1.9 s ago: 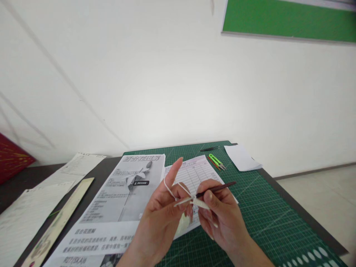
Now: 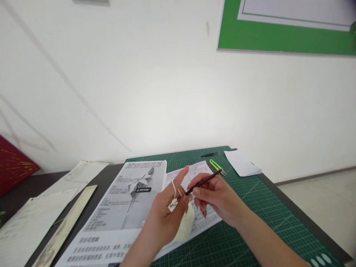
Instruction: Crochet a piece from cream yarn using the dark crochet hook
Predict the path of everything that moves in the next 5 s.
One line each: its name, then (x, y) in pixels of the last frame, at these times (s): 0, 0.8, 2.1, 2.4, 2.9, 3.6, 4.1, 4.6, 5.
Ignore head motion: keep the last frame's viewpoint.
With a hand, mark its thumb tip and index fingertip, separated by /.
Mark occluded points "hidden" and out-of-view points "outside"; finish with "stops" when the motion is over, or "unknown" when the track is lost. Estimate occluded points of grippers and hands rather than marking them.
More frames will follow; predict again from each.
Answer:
dark crochet hook: (196, 187) (207, 196) (209, 202) (210, 202) (213, 203) (203, 198) (199, 190) (202, 191) (204, 193)
cream crocheted strip: (174, 203) (196, 206) (197, 214) (199, 213) (203, 215) (192, 208) (194, 200) (196, 202) (196, 202)
left hand: (188, 193)/(186, 167) (177, 209)/(175, 168) (177, 218)/(176, 171) (176, 217)/(175, 170) (174, 220)/(175, 174) (187, 199)/(190, 174) (179, 193)/(179, 170) (181, 195)/(182, 173) (182, 196)/(182, 174)
right hand: (194, 191)/(191, 189) (207, 197)/(205, 196) (209, 204)/(208, 202) (210, 204)/(209, 203) (215, 206)/(214, 205) (199, 203)/(195, 197) (208, 196)/(200, 179) (207, 199)/(203, 216) (205, 199)/(202, 218)

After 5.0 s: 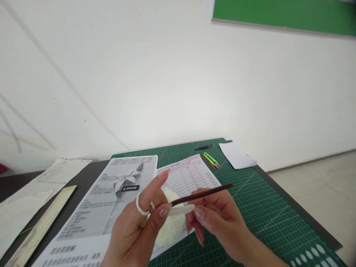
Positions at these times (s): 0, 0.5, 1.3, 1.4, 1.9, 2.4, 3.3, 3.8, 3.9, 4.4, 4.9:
cream crocheted strip: (182, 210) (181, 214) (183, 214) (183, 214) (183, 215) (182, 218) stops
left hand: (163, 203)/(164, 174) (163, 202)/(161, 172) (164, 201)/(161, 170) (165, 202)/(162, 171) (165, 200)/(164, 169) (166, 200)/(163, 169) (167, 204)/(167, 174) (169, 204)/(170, 174) (170, 202)/(169, 171) (171, 199)/(169, 169) (172, 198)/(170, 169)
right hand: (193, 206)/(189, 228) (186, 216)/(189, 233) (192, 212)/(182, 232) (192, 212)/(181, 235) (187, 215)/(184, 239) (186, 223)/(187, 249) (185, 215)/(175, 239) (179, 218)/(173, 236) (180, 218)/(175, 238) (179, 221)/(176, 242) (177, 221)/(174, 239)

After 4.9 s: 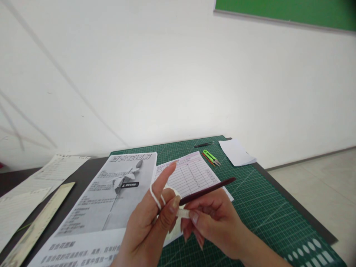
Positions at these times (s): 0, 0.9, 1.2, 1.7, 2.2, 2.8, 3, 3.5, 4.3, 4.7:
dark crochet hook: (197, 195) (198, 196) (197, 195) (199, 196) (200, 197) (200, 199) (199, 200) (196, 200) (202, 199) (204, 202)
left hand: (175, 193)/(172, 165) (176, 194)/(172, 165) (175, 194)/(173, 167) (177, 192)/(173, 165) (176, 192)/(174, 166) (177, 194)/(174, 166) (179, 194)/(177, 167) (178, 192)/(173, 166) (182, 213)/(179, 168) (183, 219)/(183, 173)
right hand: (180, 216)/(177, 234) (180, 218)/(173, 235) (183, 220)/(179, 238) (183, 221)/(175, 241) (180, 221)/(178, 233) (179, 225)/(179, 229) (181, 221)/(179, 224) (180, 220)/(178, 222) (181, 219)/(187, 211) (191, 221)/(198, 217)

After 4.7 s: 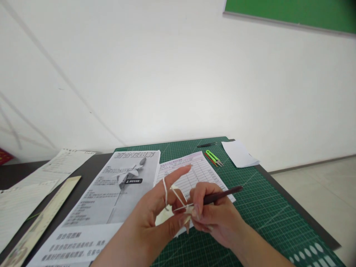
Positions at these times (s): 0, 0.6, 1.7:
dark crochet hook: (208, 199) (208, 199) (200, 189)
cream crocheted strip: (191, 212) (193, 211) (175, 207)
left hand: (187, 213)/(187, 170) (183, 211)/(181, 163) (170, 208)/(167, 161)
right hand: (195, 216)/(201, 213) (204, 199)/(190, 203) (206, 185)/(202, 182)

